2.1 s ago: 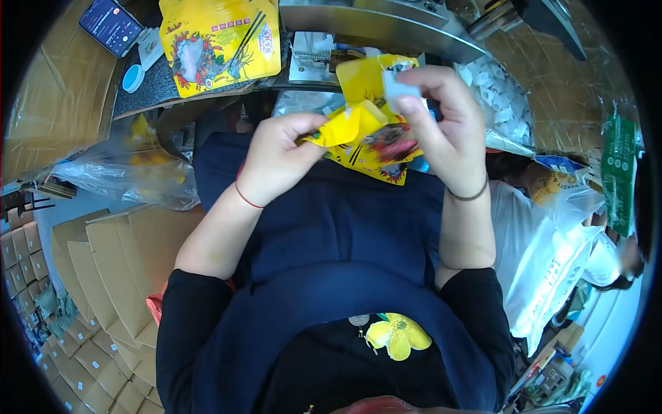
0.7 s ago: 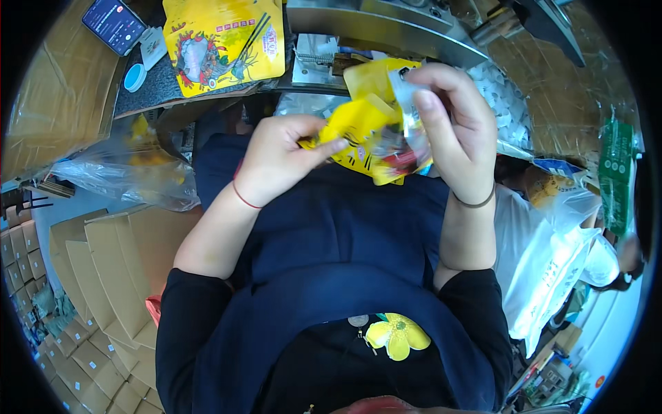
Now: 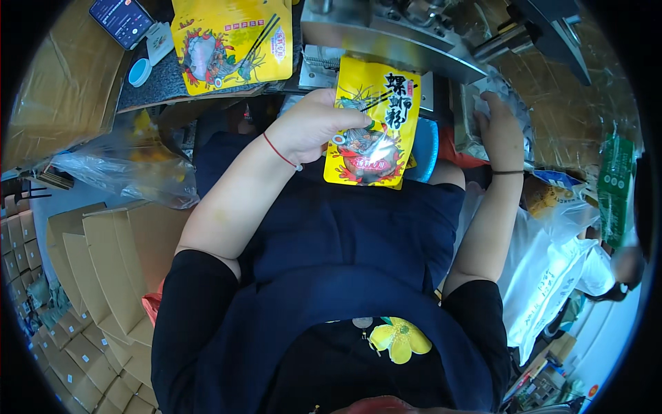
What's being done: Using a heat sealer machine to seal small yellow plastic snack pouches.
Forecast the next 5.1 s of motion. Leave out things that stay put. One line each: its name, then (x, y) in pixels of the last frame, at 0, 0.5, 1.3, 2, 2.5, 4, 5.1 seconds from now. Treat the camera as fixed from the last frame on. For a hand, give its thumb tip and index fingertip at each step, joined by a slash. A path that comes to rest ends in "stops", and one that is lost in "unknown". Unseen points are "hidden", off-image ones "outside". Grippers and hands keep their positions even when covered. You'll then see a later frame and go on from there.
yellow snack pouch: (234, 54) (287, 87) (372, 128) (374, 128) hidden hidden hidden
yellow snack pouch: hidden (235, 52) (235, 52) (318, 115) (392, 160) (367, 118) hidden
yellow snack pouch: hidden hidden hidden (251, 74) (251, 74) (253, 98) (372, 123)
white plastic spout: hidden hidden hidden (402, 127) (431, 110) hidden hidden
left hand: (371, 120)/(382, 108) (269, 107)/(271, 98) (370, 129)/(382, 115) (306, 130)/(308, 117) (380, 169)/(376, 166) (265, 118)/(268, 83) (371, 115)/(381, 106)
right hand: (482, 111)/(484, 94) (486, 117)/(483, 102) (486, 125)/(488, 111) (414, 125)/(405, 118) (437, 106)/(431, 102) (499, 111)/(505, 102) (478, 113)/(477, 98)

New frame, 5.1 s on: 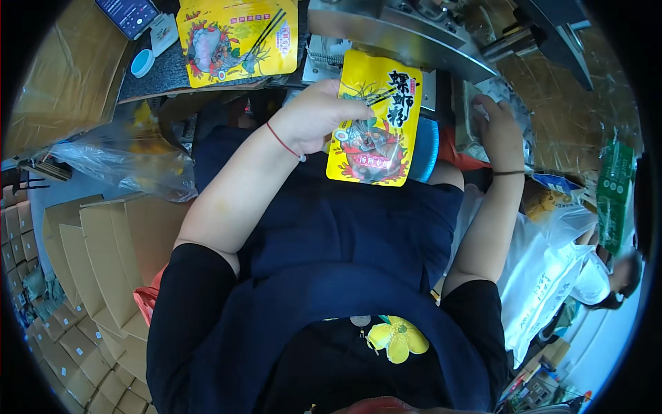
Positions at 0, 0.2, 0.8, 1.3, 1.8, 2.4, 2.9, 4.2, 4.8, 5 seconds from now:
yellow snack pouch: (240, 47) (240, 47) (344, 106) (391, 144) (398, 167) (368, 118) (368, 119) hidden hidden hidden
yellow snack pouch: hidden hidden (239, 48) (239, 48) (239, 48) (239, 48) (288, 76) (370, 122) hidden hidden
yellow snack pouch: hidden hidden hidden hidden hidden hidden (238, 43) (265, 73) (386, 152) (396, 160)
white plastic spout: hidden hidden (420, 105) (408, 119) (430, 132) hidden hidden hidden hidden hidden
white plastic spout: hidden hidden hidden hidden hidden hidden hidden hidden (424, 114) (441, 119)
left hand: (374, 112)/(384, 104) (326, 71)/(296, 38) (320, 111)/(319, 102) (367, 154)/(363, 148) (384, 164)/(384, 160) (368, 104)/(373, 91) (264, 96)/(264, 81) (262, 91)/(258, 58) (364, 149)/(366, 153) (376, 159)/(372, 158)
right hand: (480, 115)/(479, 100) (487, 113)/(491, 102) (429, 110)/(429, 100) (421, 111)/(415, 106) (437, 124)/(438, 128) (478, 115)/(481, 102) (458, 116)/(454, 104) (502, 110)/(505, 102) (431, 103)/(428, 103) (440, 113)/(439, 111)

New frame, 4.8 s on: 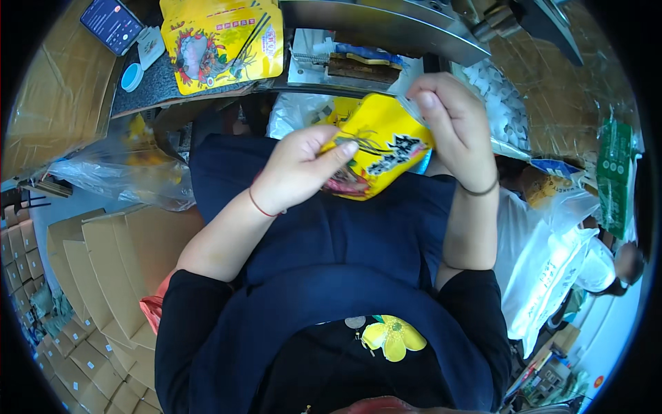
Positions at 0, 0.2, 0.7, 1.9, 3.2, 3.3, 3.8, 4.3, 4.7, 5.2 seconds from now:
yellow snack pouch: (378, 147) (389, 155) (378, 155) (361, 117) hidden hidden hidden hidden hidden hidden
yellow snack pouch: (224, 51) (224, 51) (224, 51) (246, 72) (371, 150) (376, 155) (363, 120) (358, 116) (358, 116) hidden
white plastic spout: (412, 106) (430, 110) (404, 93) hidden hidden hidden hidden hidden hidden hidden
white plastic spout: hidden hidden hidden hidden (393, 110) (398, 117) (372, 52) hidden hidden hidden
left hand: (355, 146)/(357, 150) (368, 156)/(364, 155) (372, 167)/(383, 151) (251, 87)/(241, 60) (369, 159)/(370, 157) (371, 161)/(373, 159) (360, 116)/(369, 105) (295, 133)/(283, 113) (276, 217)/(270, 216) (273, 167)/(274, 165)
right hand: (417, 94)/(415, 94) (428, 103)/(428, 101) (478, 91)/(486, 78) (492, 103)/(501, 110) (406, 114)/(408, 110) (406, 114)/(409, 110) (468, 104)/(470, 100) (387, 190)/(395, 178) (381, 240)/(385, 234) (380, 200)/(386, 198)

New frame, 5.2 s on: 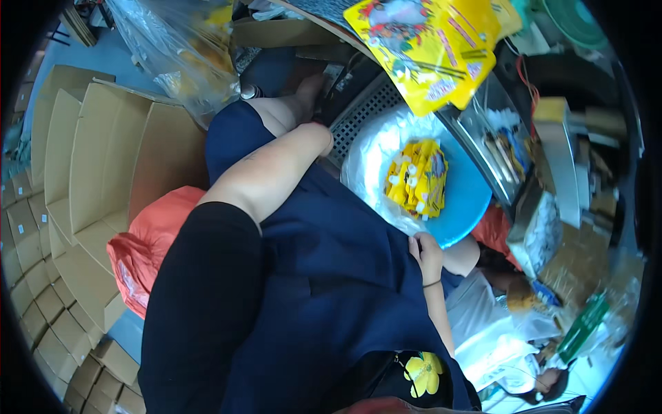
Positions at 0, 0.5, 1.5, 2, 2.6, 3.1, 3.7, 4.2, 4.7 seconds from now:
yellow snack pouch: hidden hidden (301, 86) (440, 205) (420, 287) (460, 221) (470, 200) (469, 181) (469, 181)
yellow snack pouch: (414, 50) (414, 50) (414, 50) (414, 50) (414, 50) (414, 50) (414, 50) (405, 48) (465, 187)
white plastic spout: hidden hidden hidden hidden (525, 225) (525, 235) (513, 160) hidden hidden
left hand: (318, 147)/(317, 143) (329, 90)/(337, 77) (297, 71)/(302, 66) (433, 188)/(469, 153) (411, 288)/(421, 287) (454, 231)/(447, 221) (470, 209)/(479, 197) (401, 102)/(435, 64) (453, 197)/(448, 184)
right hand: (411, 238)/(415, 239) (423, 242)/(422, 250) (417, 230)/(418, 234) (466, 233)/(469, 202) (525, 228)/(529, 217) (535, 235)/(531, 228) (531, 208)/(540, 197) (535, 221)/(543, 209) (522, 220)/(525, 204)

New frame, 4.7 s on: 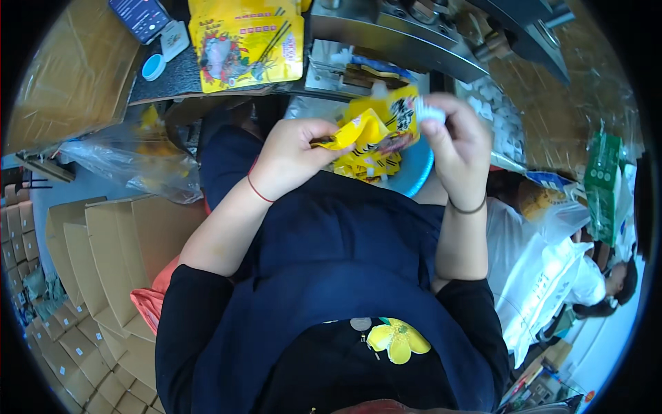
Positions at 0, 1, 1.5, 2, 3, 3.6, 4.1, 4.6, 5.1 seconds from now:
yellow snack pouch: (354, 132) (372, 125) (349, 115) hidden hidden hidden hidden hidden hidden
yellow snack pouch: (248, 54) (248, 54) (248, 54) (247, 33) (403, 167) (377, 134) (369, 127) hidden hidden
yellow snack pouch: hidden hidden hidden hidden (245, 42) (245, 42) (264, 78) (376, 149) (373, 122)
stack of yellow pouches: (246, 41) (246, 41) (246, 41) (242, 17) (243, 28) stops
white plastic spout: hidden hidden hidden hidden (435, 122) (391, 71) hidden hidden hidden
left hand: (347, 147)/(342, 140) (357, 125)/(348, 82) (295, 228)/(343, 177) (293, 48)/(278, 15) (390, 173)/(385, 172) (375, 135)/(384, 123) (268, 95)/(271, 67) (368, 153)/(371, 153) (369, 121)/(379, 111)
right hand: (415, 123)/(414, 107) (471, 115)/(475, 101) (481, 115)/(485, 101) (480, 114)/(485, 102) (437, 122)/(432, 116) (473, 115)/(475, 102) (481, 119)/(486, 112) (409, 107)/(405, 102) (469, 119)/(469, 103)

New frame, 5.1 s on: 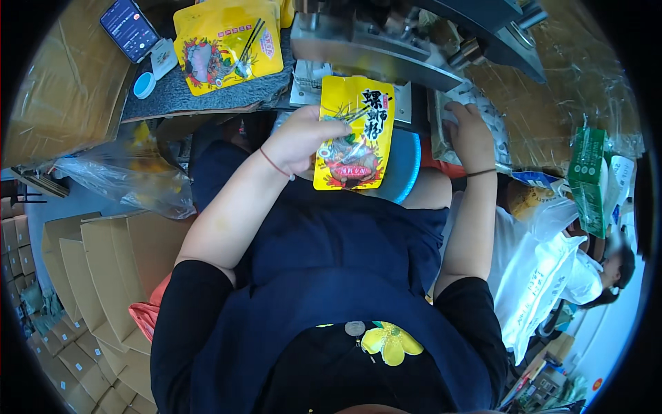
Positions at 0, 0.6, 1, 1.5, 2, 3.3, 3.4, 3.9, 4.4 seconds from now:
yellow snack pouch: (230, 54) (261, 98) (359, 165) (376, 188) (352, 135) hidden hidden hidden hidden
yellow snack pouch: hidden (228, 55) (228, 55) (228, 55) (228, 55) (358, 149) (352, 133) (348, 138) hidden
yellow snack pouch: hidden hidden hidden hidden hidden (229, 55) (229, 55) (252, 102) (313, 187)
white plastic spout: hidden (460, 126) (383, 128) (408, 146) hidden hidden hidden hidden hidden
white plastic spout: hidden hidden hidden hidden hidden hidden hidden (491, 136) (357, 197)
left hand: (351, 133)/(361, 122) (250, 119)/(255, 103) (347, 167)/(352, 166) (369, 185)/(381, 183) (350, 124)/(356, 114) (352, 153)/(365, 139) (348, 135)/(361, 123) (243, 121)/(253, 94) (300, 191)/(311, 185)
right hand: (451, 123)/(451, 107) (456, 129)/(460, 118) (398, 133)/(390, 111) (415, 148)/(402, 135) (452, 127)/(453, 115) (457, 126)/(458, 114) (452, 128)/(453, 116) (482, 135)/(494, 128) (358, 202)/(361, 196)

